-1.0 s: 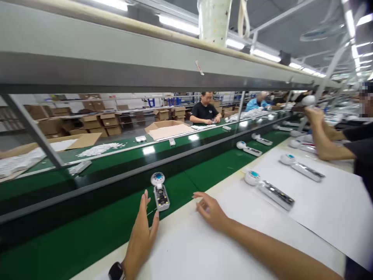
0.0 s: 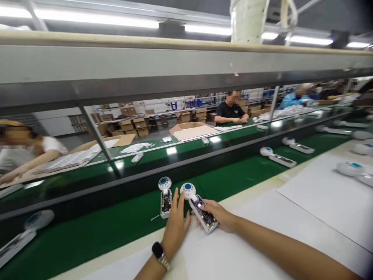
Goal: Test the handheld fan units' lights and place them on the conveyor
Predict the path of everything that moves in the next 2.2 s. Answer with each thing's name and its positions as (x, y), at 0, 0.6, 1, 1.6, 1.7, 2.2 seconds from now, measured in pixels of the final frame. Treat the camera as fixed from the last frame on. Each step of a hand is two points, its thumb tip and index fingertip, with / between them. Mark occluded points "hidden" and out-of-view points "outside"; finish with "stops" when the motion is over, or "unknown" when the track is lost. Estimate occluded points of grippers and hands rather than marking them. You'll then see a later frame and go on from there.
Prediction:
white handheld fan with blue center: (199, 208) (194, 217) (192, 218) (192, 217) (193, 220) (193, 215)
right hand: (199, 204)/(195, 206) (195, 216)/(188, 218) (196, 218)/(189, 218) (196, 218)/(189, 220) (196, 218)/(188, 219) (196, 221)/(188, 218)

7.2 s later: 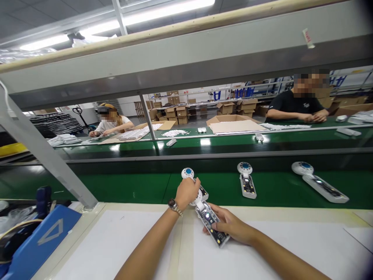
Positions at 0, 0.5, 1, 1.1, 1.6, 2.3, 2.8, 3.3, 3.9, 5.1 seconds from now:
white handheld fan with blue center: (210, 220) (210, 220) (213, 240) (214, 242) (215, 245) (204, 237) stops
white handheld fan with blue center: (194, 182) (194, 182) (194, 182) (194, 182) (194, 182) (157, 180) (172, 190) (174, 194) stops
white handheld fan with blue center: (247, 180) (247, 180) (247, 180) (247, 180) (247, 180) (200, 179) (209, 187) (210, 193) (206, 190) (202, 192)
left hand: (198, 178)/(196, 189) (198, 178)/(196, 188) (207, 187)/(204, 197) (209, 189)/(205, 199) (215, 192)/(208, 201) (164, 181)/(162, 185) (179, 194)/(173, 186) (178, 197)/(173, 190) (178, 196)/(175, 188) (179, 201)/(176, 188)
right hand: (213, 227)/(201, 206) (213, 227)/(201, 204) (209, 214)/(210, 227) (210, 211)/(212, 229) (219, 200)/(218, 210) (200, 179)/(199, 182) (207, 190)/(207, 183) (209, 191)/(210, 186) (206, 190)/(205, 182) (201, 198)/(204, 182)

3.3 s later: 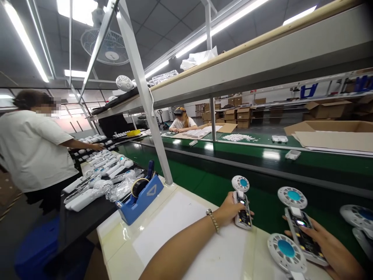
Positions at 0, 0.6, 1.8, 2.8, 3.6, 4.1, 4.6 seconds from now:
white handheld fan with blue center: (242, 202) (247, 201) (249, 202) (248, 202) (175, 216) (155, 197) (155, 197)
white handheld fan with blue center: (302, 226) (306, 220) (296, 220) (296, 222) (204, 233) (164, 202) (164, 202)
white handheld fan with blue center: (361, 227) (361, 227) (361, 227) (361, 227) (361, 227) (361, 227) (270, 203)
left hand: (249, 208)/(240, 197) (249, 207)/(244, 196) (251, 213)/(246, 196) (251, 213)/(246, 196) (188, 197)/(188, 206) (221, 191)/(217, 193) (263, 206)/(255, 198)
right hand: (299, 222)/(295, 215) (300, 220)/(292, 207) (292, 227)/(291, 206) (292, 231)/(296, 208) (200, 207)/(194, 218) (285, 198)/(290, 189) (304, 214)/(309, 221)

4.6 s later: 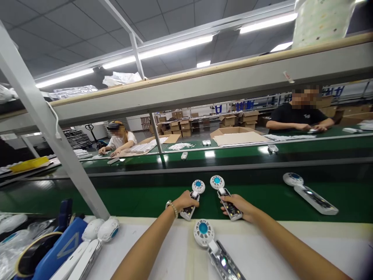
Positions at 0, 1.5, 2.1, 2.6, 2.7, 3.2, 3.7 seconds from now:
white handheld fan with blue center: (193, 199) (180, 206) stops
white handheld fan with blue center: (226, 198) (229, 205) (230, 206) (230, 206) (230, 206) (227, 207) (226, 212)
left hand: (199, 202)/(194, 198) (185, 211)/(182, 201) (185, 211)/(182, 201) (184, 213)/(182, 201) stops
right hand: (220, 197)/(224, 200) (229, 205)/(230, 198) (229, 206)/(230, 197) (228, 206)/(231, 196) (229, 206)/(231, 197) (227, 211)/(229, 196) (228, 217)/(224, 200)

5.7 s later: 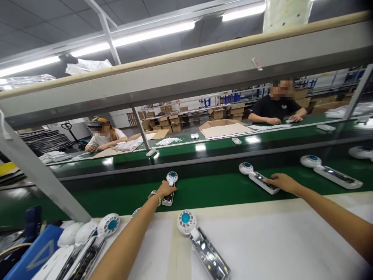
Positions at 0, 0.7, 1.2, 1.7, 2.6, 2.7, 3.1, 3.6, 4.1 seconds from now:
white handheld fan with blue center: (170, 188) (167, 202) (164, 202) (165, 202) (166, 203) stops
white handheld fan with blue center: (258, 178) (207, 194) (203, 194) (203, 194) (205, 195) stops
left hand: (177, 188)/(169, 183) (176, 203)/(174, 196) (176, 206)/(175, 199) (176, 206)/(173, 199) (175, 206)/(173, 200) (175, 205)/(173, 200) (175, 206)/(173, 200) (174, 209)/(173, 198) (176, 211)/(173, 199)
right hand: (263, 179)/(268, 181) (210, 193)/(207, 192) (209, 197)/(205, 198) (208, 197)/(205, 197) (208, 198)/(205, 197) stops

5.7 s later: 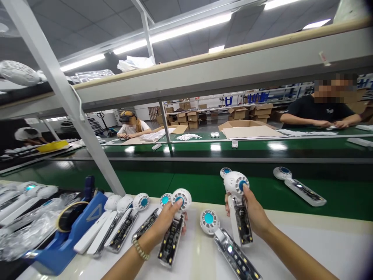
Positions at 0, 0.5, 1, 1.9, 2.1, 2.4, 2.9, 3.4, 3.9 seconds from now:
white handheld fan with blue center: (174, 227) (153, 216) stops
white handheld fan with blue center: (240, 208) (164, 233) (164, 232) stops
white handheld fan with blue center: (226, 174) (226, 174) (210, 182) (214, 185) (215, 186) stops
white handheld fan with blue center: (298, 186) (298, 186) (271, 184) (257, 195) stops
left hand: (184, 201)/(186, 209) (160, 205)/(154, 194) (211, 187)/(206, 187) (215, 187)/(210, 181) (217, 189)/(212, 183) (219, 189)/(213, 183) (219, 189)/(214, 182) (221, 190)/(215, 183) (221, 193)/(215, 184)
right hand: (237, 187)/(227, 200) (175, 230)/(177, 208) (264, 185)/(270, 186) (252, 196)/(247, 195) stops

